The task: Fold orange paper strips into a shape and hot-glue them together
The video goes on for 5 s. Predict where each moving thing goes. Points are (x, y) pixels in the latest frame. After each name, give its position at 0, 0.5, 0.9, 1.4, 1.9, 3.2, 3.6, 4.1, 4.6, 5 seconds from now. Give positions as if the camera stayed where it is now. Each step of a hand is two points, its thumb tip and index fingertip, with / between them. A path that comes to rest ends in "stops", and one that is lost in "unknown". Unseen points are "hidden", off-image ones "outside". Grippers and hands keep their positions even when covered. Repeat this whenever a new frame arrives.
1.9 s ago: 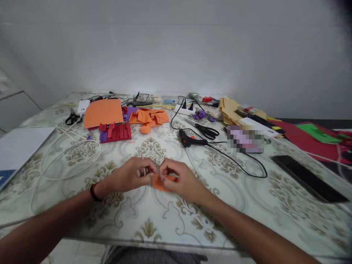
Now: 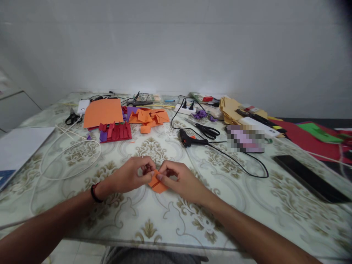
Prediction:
small folded orange paper: (157, 183) (158, 184) (156, 187) (161, 179) (148, 190) (152, 186) (153, 184) (151, 192) (150, 189) (149, 179)
left hand: (150, 174)/(153, 175) (155, 172)/(155, 175) (152, 175)/(152, 177) (149, 171)/(147, 171) (149, 178)/(151, 179) (148, 178)/(149, 179) (147, 177)/(147, 177) (152, 182)/(146, 186) (152, 180)/(145, 186) (150, 168)/(144, 177)
right hand: (157, 176)/(160, 180) (157, 173)/(162, 177) (156, 178)/(164, 182) (164, 168)/(172, 173) (155, 182)/(160, 186) (159, 178)/(165, 184) (161, 176)/(167, 182) (156, 180)/(159, 184) (158, 181)/(162, 181) (159, 171)/(164, 173)

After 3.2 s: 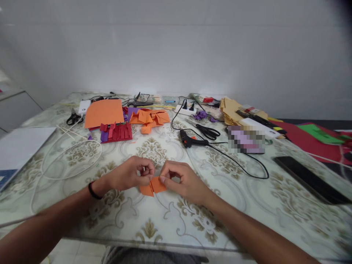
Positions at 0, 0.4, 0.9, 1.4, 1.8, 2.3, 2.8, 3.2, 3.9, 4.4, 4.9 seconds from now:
small folded orange paper: (152, 186) (154, 184) (152, 192) (151, 189) (150, 179) (155, 171) (158, 168) (154, 169) (157, 167) (154, 167) (157, 166)
left hand: (149, 178)/(149, 179) (147, 177)/(148, 178) (152, 182)/(147, 186) (153, 180)/(145, 186) (150, 168)/(145, 177) (157, 174)/(155, 178) (159, 165)/(157, 173) (160, 167)/(157, 175) (158, 172)/(158, 169) (158, 169)/(156, 167) (157, 169)/(154, 169)
right hand: (160, 178)/(166, 184) (161, 176)/(167, 182) (157, 180)/(160, 184) (158, 181)/(163, 181) (159, 171)/(164, 173) (163, 164)/(168, 167) (156, 177)/(155, 163) (158, 176)/(152, 159) (165, 162)/(161, 163) (163, 168)/(160, 154) (161, 166)/(158, 168)

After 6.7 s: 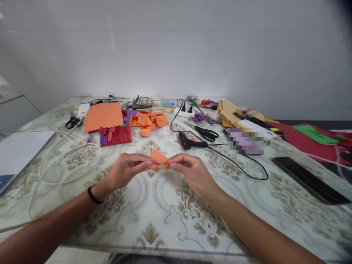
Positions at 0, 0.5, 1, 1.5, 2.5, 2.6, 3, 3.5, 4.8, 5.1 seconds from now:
small folded orange paper: (159, 160) (160, 164) (159, 163) (159, 163) (156, 164) (156, 164) (155, 166) (156, 166) (154, 169) (154, 169)
left hand: (152, 163)/(156, 163) (155, 170)/(154, 169) (154, 167)/(149, 169) (153, 162)/(147, 163) (153, 167)/(148, 170) (152, 166)/(148, 169) (155, 169)/(152, 179) (153, 168)/(160, 165) (150, 168)/(150, 170) (150, 169)/(145, 173)
right hand: (168, 164)/(168, 164) (162, 175)/(158, 168) (166, 165)/(161, 168) (167, 164)/(169, 169) (163, 168)/(165, 170) (164, 167)/(165, 169) (164, 169)/(164, 170) (163, 168)/(164, 169) (164, 167)/(163, 168) (164, 167)/(164, 172)

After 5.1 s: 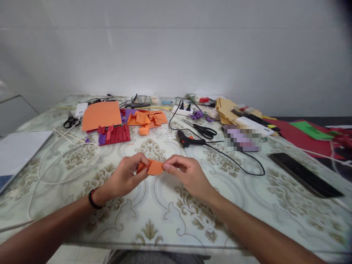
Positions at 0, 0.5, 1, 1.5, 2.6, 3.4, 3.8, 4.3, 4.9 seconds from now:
small folded orange paper: (152, 167) (154, 166) (156, 170) (154, 171) (154, 167) (152, 177) (153, 172) (155, 168) (157, 171)
left hand: (148, 167)/(144, 171) (149, 167)/(148, 170) (148, 170)/(156, 169) (148, 170)/(159, 167) (157, 171)/(155, 156) (159, 179)/(158, 186) (158, 176)/(156, 180) (157, 173)/(154, 176) (158, 178)/(155, 182)
right hand: (162, 165)/(163, 170) (162, 166)/(164, 166) (162, 169)/(163, 165) (163, 170)/(164, 171) (162, 167)/(165, 175) (160, 171)/(160, 180) (160, 168)/(162, 175) (163, 165)/(168, 173) (156, 173)/(165, 179)

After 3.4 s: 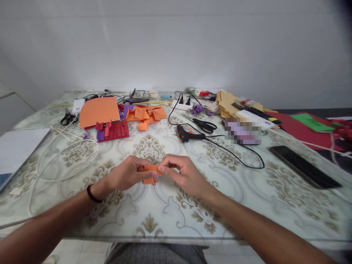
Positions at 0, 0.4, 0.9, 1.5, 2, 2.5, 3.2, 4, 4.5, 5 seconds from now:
small folded orange paper: (151, 172) (152, 168) (154, 163) (156, 167) (158, 164) (161, 161) (160, 160) (155, 164) (155, 163) (158, 161)
left hand: (158, 174)/(157, 182) (157, 171)/(155, 175) (157, 168)/(153, 172) (158, 173)/(154, 177) (157, 170)/(151, 176) (156, 168)/(150, 177) (154, 162)/(152, 171) (157, 169)/(155, 172) (152, 168)/(148, 173) (156, 161)/(146, 175)
right hand: (159, 167)/(159, 175) (159, 163)/(161, 170) (161, 160)/(167, 168) (155, 168)/(164, 174) (159, 164)/(171, 172) (162, 161)/(169, 168) (162, 160)/(169, 168) (160, 163)/(160, 162) (160, 167)/(157, 169) (160, 161)/(165, 162)

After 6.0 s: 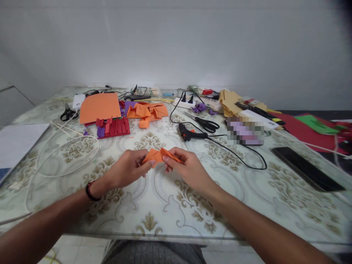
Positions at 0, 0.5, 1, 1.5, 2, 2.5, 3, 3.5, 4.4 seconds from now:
small folded orange paper: (161, 156) (164, 152) (162, 156) (155, 162) (155, 169) (155, 167) (155, 166) (156, 165) (160, 152)
left hand: (154, 161)/(146, 170) (158, 162)/(157, 168) (156, 165)/(157, 157) (155, 162)/(150, 165) (159, 175)/(159, 176) (158, 169)/(158, 173) (155, 157)/(156, 174) (158, 172)/(158, 170) (152, 160)/(148, 149)
right hand: (161, 157)/(165, 163) (164, 155)/(165, 160) (161, 158)/(161, 164) (160, 158)/(164, 163) (160, 158)/(168, 173) (160, 160)/(161, 161) (161, 159)/(163, 155) (162, 159)/(164, 153) (168, 151)/(172, 144)

